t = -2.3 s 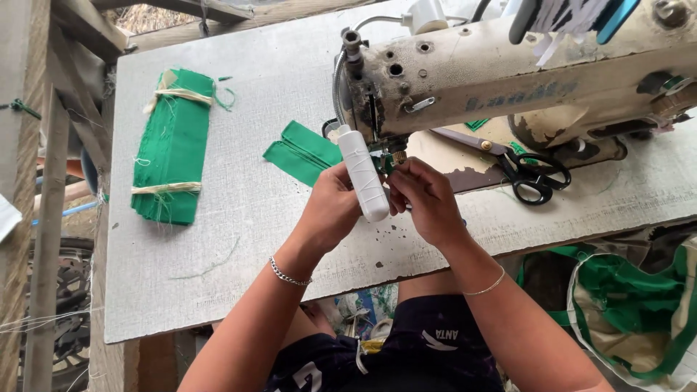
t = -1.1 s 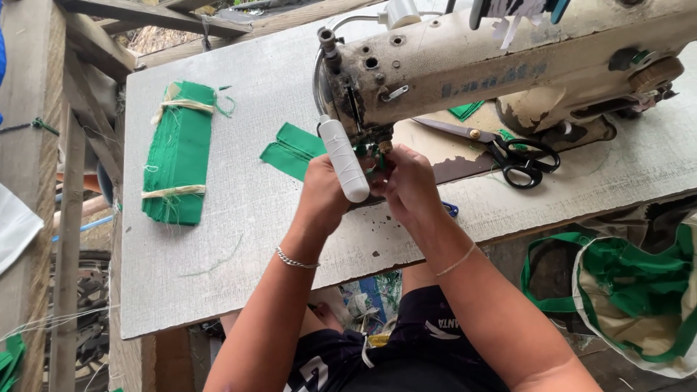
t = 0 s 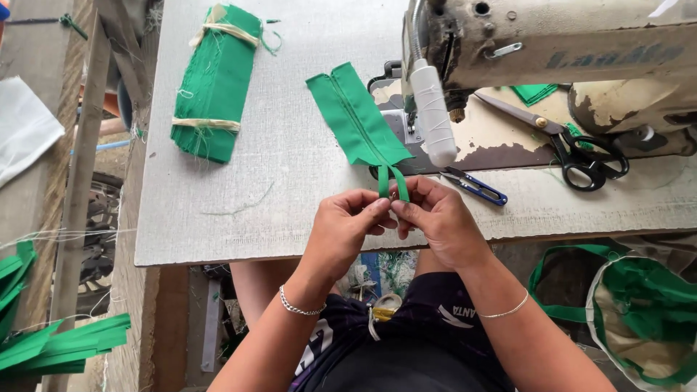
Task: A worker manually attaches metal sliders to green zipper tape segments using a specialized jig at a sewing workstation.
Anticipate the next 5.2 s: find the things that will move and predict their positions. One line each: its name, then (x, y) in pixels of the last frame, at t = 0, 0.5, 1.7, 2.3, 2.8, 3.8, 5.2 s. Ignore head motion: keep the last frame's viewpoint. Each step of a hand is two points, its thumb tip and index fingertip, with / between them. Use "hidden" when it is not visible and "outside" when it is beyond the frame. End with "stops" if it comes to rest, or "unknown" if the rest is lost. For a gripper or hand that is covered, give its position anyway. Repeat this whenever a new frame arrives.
green zipper with fabric panels: (359, 123) (355, 124) (354, 135) (353, 141) (349, 148) (353, 147) (355, 143)
small metal zipper slider: (394, 196) (386, 207) (392, 212) (380, 232) (375, 234) (374, 237) (372, 221)
left hand: (387, 200)/(393, 203) (378, 206)/(385, 211) (383, 219)/(387, 231) (374, 224)/(379, 232) (368, 227)/(369, 236) (378, 232)/(382, 237) (371, 221)/(378, 224)
right hand: (391, 203)/(389, 195) (388, 202)/(385, 198) (393, 211)/(386, 215) (403, 221)/(388, 214) (390, 218)/(384, 225) (382, 217)/(377, 226) (379, 217)/(376, 223)

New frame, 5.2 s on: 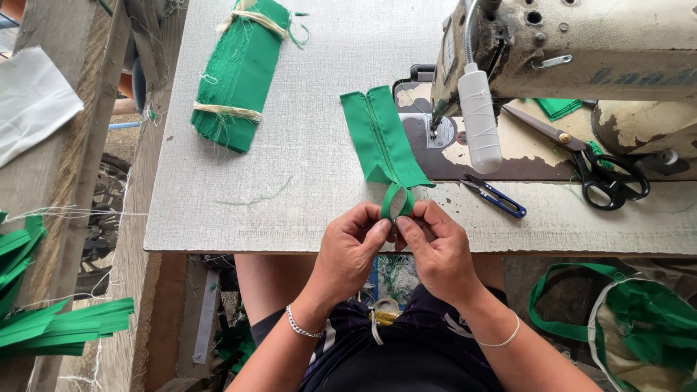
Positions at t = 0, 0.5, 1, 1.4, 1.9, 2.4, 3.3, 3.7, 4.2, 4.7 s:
small metal zipper slider: (393, 222) (393, 219) (395, 225) (396, 223) (399, 219) (399, 221) (400, 226) (406, 226) (413, 223) (419, 220)
left hand: (393, 222)/(400, 226) (394, 222)/(401, 225) (393, 224)/(398, 224) (392, 223)/(400, 223) (397, 219)/(403, 220) (394, 224)/(402, 225) (394, 220)/(397, 226) (397, 225)/(404, 229) (400, 225)/(406, 230) (415, 221)/(419, 233)
right hand: (401, 219)/(396, 225) (404, 219)/(404, 226) (404, 220)/(404, 229) (407, 219)/(407, 235) (409, 215)/(406, 225) (404, 219)/(411, 235) (406, 234)/(402, 223) (412, 213)/(409, 215) (409, 228)/(405, 228) (417, 227)/(418, 231)

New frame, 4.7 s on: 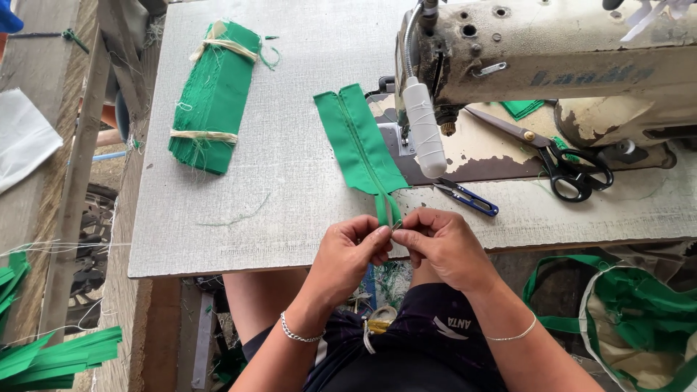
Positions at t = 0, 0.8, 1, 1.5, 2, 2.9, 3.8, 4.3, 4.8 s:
green zipper with fabric panels: (360, 146) (352, 107) (352, 105) (353, 105) (353, 116) (351, 120) (354, 139) (342, 164) (321, 169)
left hand: (390, 228)/(396, 239) (434, 160)/(435, 171) (442, 147)/(437, 158) (440, 143)/(438, 152) (438, 148)/(433, 152) (435, 166)/(428, 170) (387, 181)/(383, 173) (376, 215)/(363, 197) (360, 212)/(352, 198)
right hand: (395, 233)/(396, 237) (425, 159)/(419, 162) (429, 147)/(427, 157) (425, 140)/(426, 154) (432, 147)/(431, 160) (433, 162)/(429, 176) (408, 203)/(398, 211) (386, 227)/(383, 237) (371, 237)/(368, 245)

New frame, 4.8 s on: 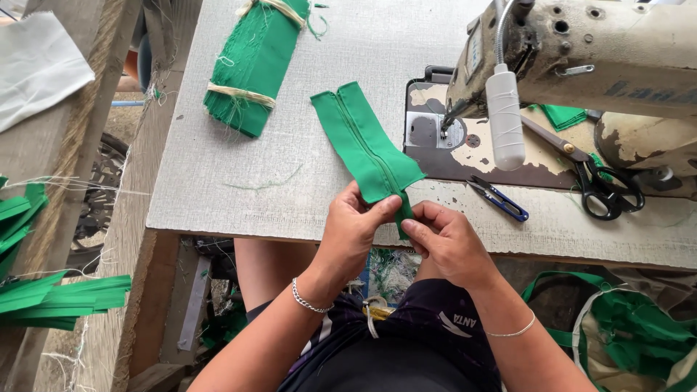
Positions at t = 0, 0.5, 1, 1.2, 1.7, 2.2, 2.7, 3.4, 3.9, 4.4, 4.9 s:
green zipper with fabric panels: (367, 147) (355, 148) (341, 156) (340, 155) (351, 206) (365, 224) (367, 215) (361, 186) (366, 168) (368, 139) (370, 131)
small metal zipper slider: hidden hidden (385, 212) (381, 214) (388, 269) (394, 299) (393, 290) (389, 266) (386, 239) hidden hidden
left hand: (405, 196)/(395, 181) (391, 190)/(382, 181) (377, 185)/(367, 174) (373, 183)/(360, 170) (338, 174)/(329, 160) (334, 166)/(321, 149) (339, 156)/(326, 138) (340, 124)/(326, 107) (344, 118)/(330, 89) (376, 189)/(382, 177) (377, 179)/(387, 175)
right hand: (405, 224)/(400, 232) (406, 225)/(395, 227) (402, 227)/(399, 244) (397, 231)/(396, 249) (398, 289)/(414, 305) (406, 308)/(421, 318) (406, 302)/(405, 312) (399, 288)/(402, 302) (393, 262)/(402, 283) (391, 215)/(380, 200) (388, 200)/(391, 198)

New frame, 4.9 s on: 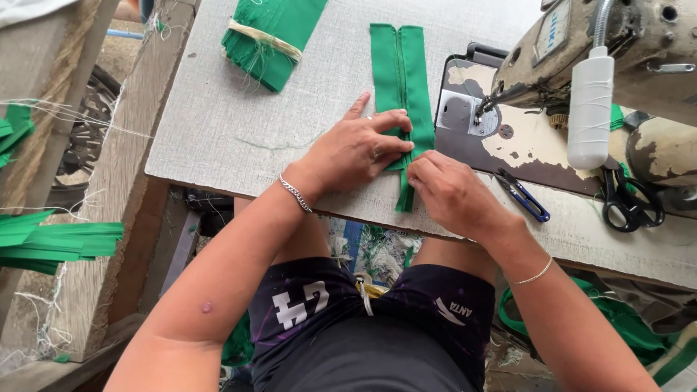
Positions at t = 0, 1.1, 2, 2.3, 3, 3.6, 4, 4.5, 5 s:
left hand: (400, 157)/(411, 154) (400, 154)/(408, 151) (405, 203)/(414, 209) (407, 201)/(412, 216) (404, 209)/(404, 228) (405, 212)/(390, 229) (402, 210)/(388, 229) (402, 214)/(385, 229) (404, 216)/(393, 224)
right hand: (409, 181)/(413, 179) (406, 201)/(412, 202) (411, 212)/(415, 206) (417, 209)/(421, 224) (412, 216)/(409, 228) (411, 215)/(418, 230) (412, 223)/(406, 205) (410, 221)/(402, 210) (408, 210)/(409, 230)

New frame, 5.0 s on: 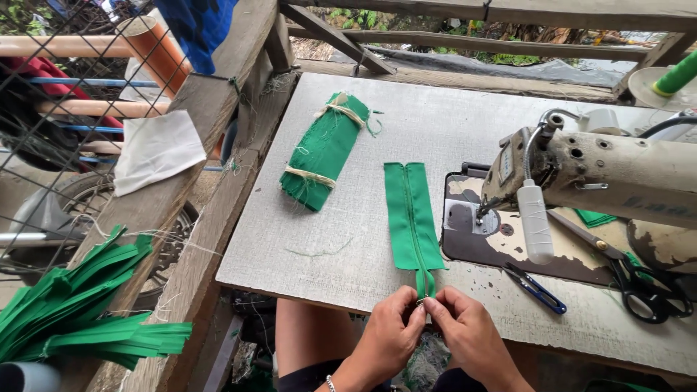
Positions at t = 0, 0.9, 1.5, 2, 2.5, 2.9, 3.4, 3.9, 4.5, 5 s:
green zipper with fabric panels: (412, 220) (415, 223) (412, 210) (410, 199) (411, 204) (411, 207) (414, 203) (410, 233) (409, 245) (407, 249)
small metal zipper slider: (421, 301) hidden hidden hidden hidden hidden hidden (414, 318) (412, 325) (411, 331)
left hand: (422, 306)/(414, 315) (429, 303)/(434, 299) (416, 286)/(416, 286) (407, 270)/(406, 273) (413, 272)/(411, 275) (414, 279)/(408, 283) (414, 276)/(412, 279) (420, 328)/(406, 313) (413, 341)/(403, 330) (410, 344)/(402, 331)
right hand: (427, 301)/(430, 320) (432, 306)/(444, 325) (425, 292)/(442, 312) (415, 278)/(426, 296) (416, 278)/(430, 298) (418, 286)/(436, 303) (418, 280)/(437, 300) (429, 327)/(415, 303) (424, 337)/(407, 335) (426, 339)/(413, 334)

